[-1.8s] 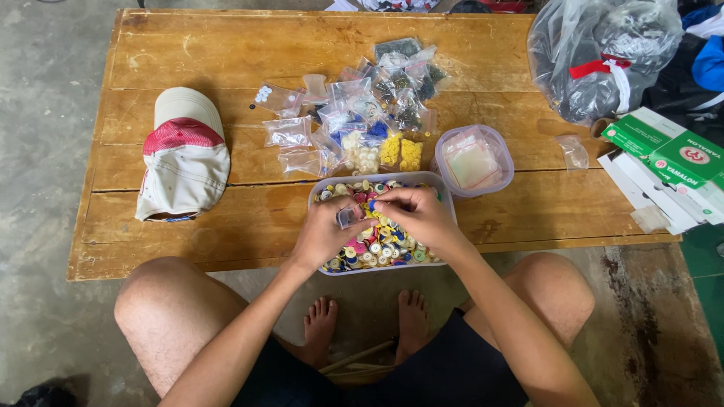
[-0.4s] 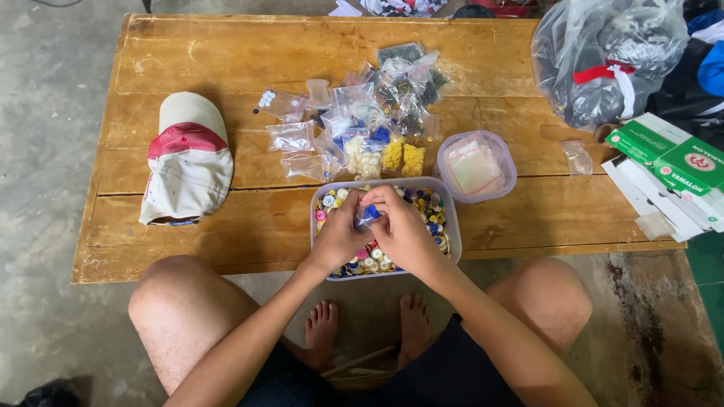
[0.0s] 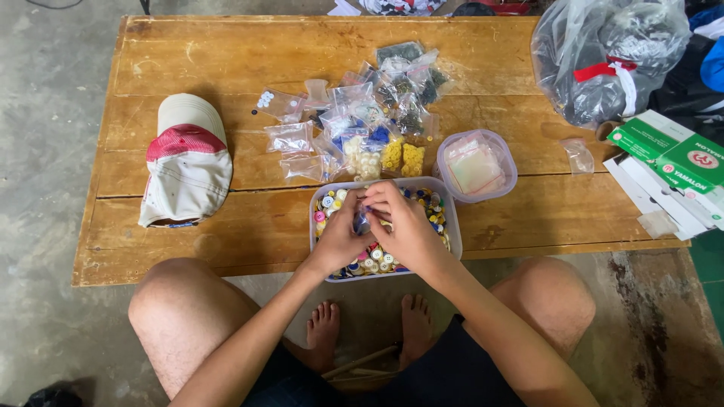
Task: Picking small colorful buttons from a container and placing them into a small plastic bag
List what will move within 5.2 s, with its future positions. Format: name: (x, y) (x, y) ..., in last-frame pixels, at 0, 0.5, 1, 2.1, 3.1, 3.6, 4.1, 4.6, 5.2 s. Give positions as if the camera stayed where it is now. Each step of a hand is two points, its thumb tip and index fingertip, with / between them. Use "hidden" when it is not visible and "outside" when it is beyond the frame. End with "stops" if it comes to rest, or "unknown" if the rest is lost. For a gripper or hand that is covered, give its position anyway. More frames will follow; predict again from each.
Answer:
small clear plastic bag of blue buttons: (362, 222) (347, 205) (339, 222) (341, 200) (347, 205) (362, 210) (345, 204) (348, 213) (347, 219)
left hand: (384, 232)/(376, 200) (368, 200)/(363, 189) (349, 191)/(344, 191) (334, 182)/(355, 178) (363, 203)/(362, 178) (380, 211)/(376, 190) (343, 199)/(353, 180) (358, 209)/(362, 187) (366, 217)/(365, 194)
right hand: (371, 216)/(368, 195) (387, 201)/(393, 192) (403, 217)/(409, 197) (404, 206)/(387, 197) (413, 198)/(408, 186) (408, 206)/(408, 196) (409, 199)/(402, 188) (406, 215)/(403, 199) (398, 207)/(394, 197)

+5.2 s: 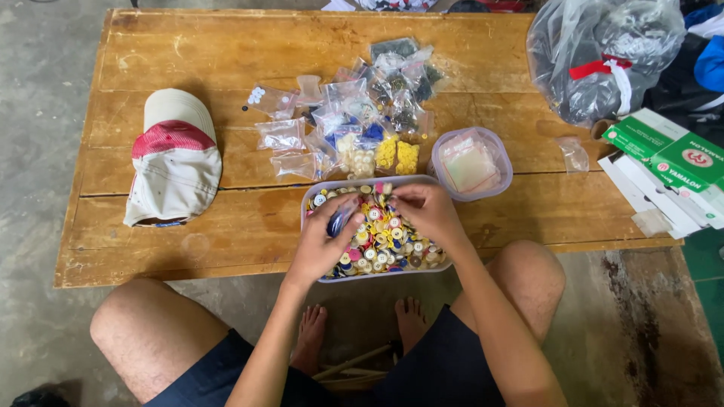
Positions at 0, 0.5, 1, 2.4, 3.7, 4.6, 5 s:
small clear plastic bag of blue buttons: (342, 218) (338, 223) (339, 224) (335, 222) (361, 235) (350, 236) (348, 231)
left hand: (361, 216)/(360, 192) (367, 223)/(361, 200) (358, 221)/(362, 211) (353, 217)/(358, 212) (361, 241)/(379, 223) (357, 235)/(370, 224) (362, 231)/(367, 217)
right hand: (394, 205)/(390, 196) (373, 218)/(367, 207) (370, 218)/(366, 208) (393, 212)/(391, 207) (397, 253)/(396, 243) (378, 230)/(373, 223) (377, 224)/(372, 219)

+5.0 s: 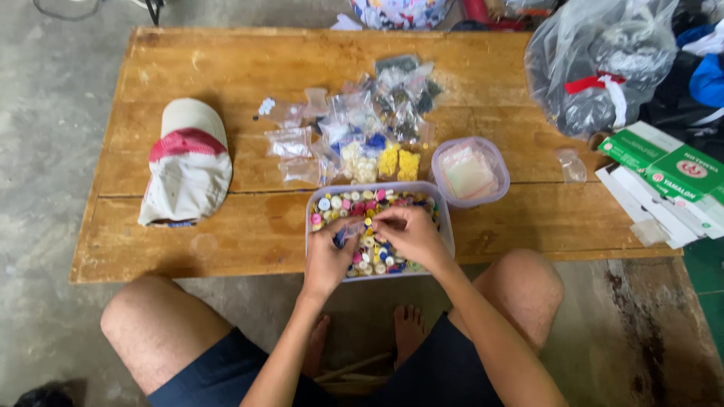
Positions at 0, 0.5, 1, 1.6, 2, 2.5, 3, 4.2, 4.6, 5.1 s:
small clear plastic bag of blue buttons: (348, 233) (343, 232) (349, 228) (352, 231) (349, 231) (337, 218) (358, 248) (350, 239) stops
blue button: hidden (362, 221) (371, 208) (363, 230) hidden hidden hidden hidden hidden hidden
left hand: (361, 234)/(367, 220) (359, 226)/(360, 216) (371, 227)/(367, 214) (379, 241)/(371, 219) (378, 241)/(371, 218) (350, 218)/(350, 203) (361, 261)/(364, 224) (372, 237)/(369, 221) (370, 236)/(369, 222) (372, 237)/(373, 228)
right hand: (376, 227)/(371, 223) (370, 226)/(362, 217) (378, 217)/(375, 205) (376, 226)/(359, 221) (371, 228)/(358, 219) (401, 252)/(398, 243) (392, 251)/(391, 240) (381, 233)/(377, 229) (377, 235)/(369, 225) (380, 230)/(375, 219)

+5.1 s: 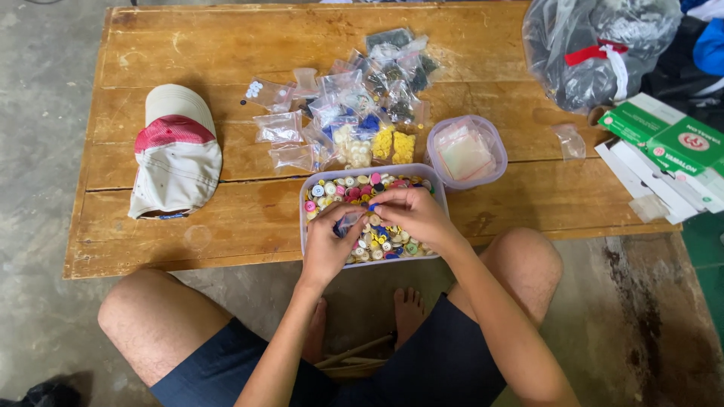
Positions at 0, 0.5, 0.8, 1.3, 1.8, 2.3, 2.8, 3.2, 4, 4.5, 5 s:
small clear plastic bag of blue buttons: (345, 224) (347, 220) (348, 216) (366, 196) (374, 188) (372, 188) (344, 207) (336, 206) (351, 217) stops
left hand: (367, 218)/(368, 209) (368, 222)/(362, 201) (367, 222)/(359, 198) (315, 343)/(320, 320) (319, 364)/(321, 347) (340, 254)/(336, 239) (356, 204)/(362, 196) (331, 195)/(349, 181) (364, 229)/(361, 202) (356, 236)/(363, 210) (354, 236)/(362, 207)
right hand: (375, 211)/(370, 200) (367, 207)/(366, 190) (365, 219)/(353, 211) (376, 194)/(374, 195) (388, 182)/(389, 183) (385, 181)/(385, 182) (377, 186)/(372, 183) (388, 232)/(384, 221) (376, 223)/(369, 219) (389, 216)/(384, 212) (388, 235)/(389, 229)

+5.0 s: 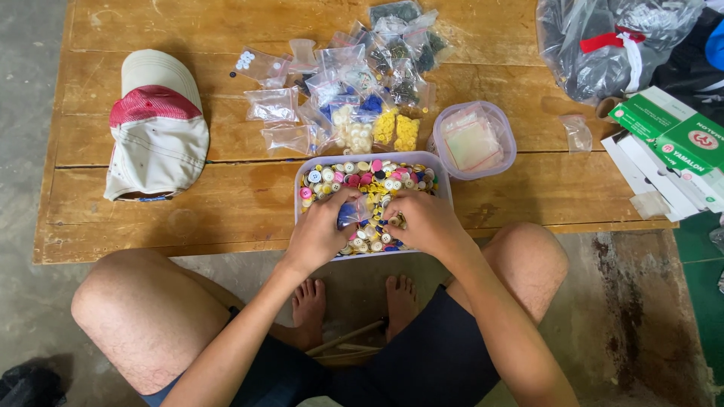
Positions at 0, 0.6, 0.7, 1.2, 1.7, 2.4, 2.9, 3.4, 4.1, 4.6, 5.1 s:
small clear plastic bag of blue buttons: (353, 213) (354, 212) (353, 213) (353, 211) (352, 213) (358, 220) (357, 220) (353, 224) (341, 207) (339, 207) (346, 209)
left hand: (352, 228)/(362, 198) (346, 227)/(361, 201) (347, 226)/(360, 200) (350, 225)/(361, 198) (349, 223)/(362, 200) (350, 225)/(364, 212) (349, 224)/(366, 213) (346, 232)/(364, 221) (362, 205)/(362, 197) (360, 207)/(362, 197) (373, 218)/(368, 197)
right hand: (388, 228)/(388, 221) (387, 214)/(392, 210) (385, 221)/(386, 216) (384, 221)/(381, 214) (386, 212)/(387, 208) (386, 218)/(383, 212) (389, 226)/(386, 218) (382, 217)/(380, 213) (368, 215)/(366, 203) (368, 207)/(365, 197) (374, 204)/(370, 193)

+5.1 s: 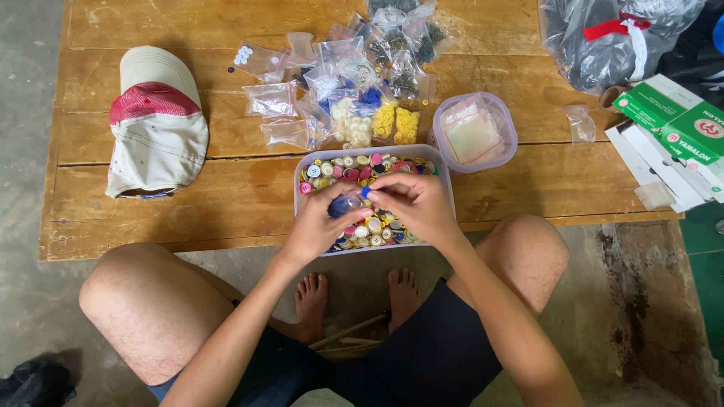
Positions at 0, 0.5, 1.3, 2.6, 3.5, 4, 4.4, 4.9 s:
small clear plastic bag of blue buttons: (345, 203) (347, 203) (348, 204) (325, 179) (324, 179) (325, 180) (338, 191) (347, 200)
left hand: (371, 213)/(366, 191) (363, 207)/(367, 191) (367, 208)/(369, 184) (332, 179)/(334, 155) (342, 173)/(335, 174) (342, 171)/(337, 169) (360, 195)/(349, 169) (361, 212)/(355, 179)
right hand: (373, 198)/(368, 187) (384, 197)/(359, 186) (368, 201)/(361, 196) (372, 201)/(370, 193) (354, 202)/(348, 197) (350, 201)/(345, 199) (374, 182)/(368, 174) (369, 188)/(359, 179)

